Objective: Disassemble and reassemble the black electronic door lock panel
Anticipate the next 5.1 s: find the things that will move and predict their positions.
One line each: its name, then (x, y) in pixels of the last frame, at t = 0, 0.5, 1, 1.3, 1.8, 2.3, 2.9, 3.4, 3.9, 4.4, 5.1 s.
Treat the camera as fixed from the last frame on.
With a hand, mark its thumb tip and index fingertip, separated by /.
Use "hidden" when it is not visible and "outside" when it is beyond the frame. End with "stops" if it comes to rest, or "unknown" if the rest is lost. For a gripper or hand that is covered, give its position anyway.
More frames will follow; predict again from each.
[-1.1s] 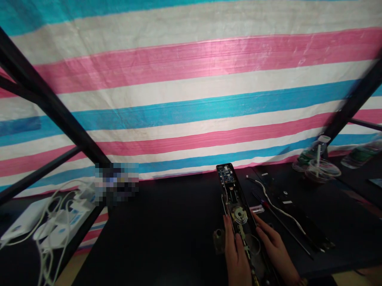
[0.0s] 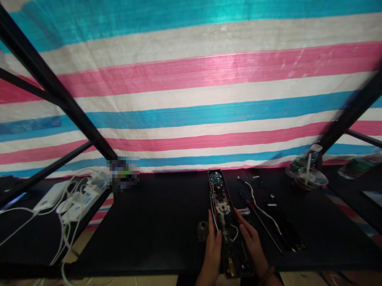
left hand: (217, 229)/(209, 210) (217, 226)/(213, 210) (219, 229)/(214, 211) (219, 227)/(214, 211) (217, 225)/(214, 211) (213, 224)/(213, 210) (217, 231)/(215, 215) (218, 243)/(216, 215) (218, 245)/(216, 214) (217, 238)/(214, 212) (217, 228)/(214, 212)

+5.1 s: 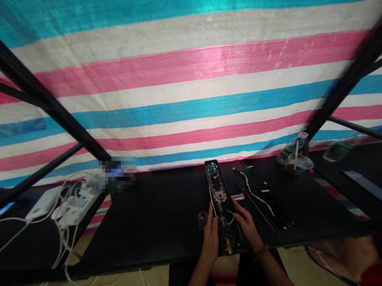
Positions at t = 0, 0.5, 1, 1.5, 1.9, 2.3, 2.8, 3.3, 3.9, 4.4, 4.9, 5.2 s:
left hand: (214, 217)/(212, 203) (213, 214)/(212, 202) (213, 213)/(212, 202) (206, 220)/(204, 211) (199, 216)/(197, 208) (208, 191)/(206, 183) (204, 167)/(210, 166) (204, 166)/(214, 165) stops
right hand: (234, 213)/(231, 198) (233, 216)/(231, 198) (232, 212)/(229, 198) (247, 212)/(243, 203) (253, 204)/(246, 197) (233, 180)/(229, 178) (221, 164)/(214, 168) stops

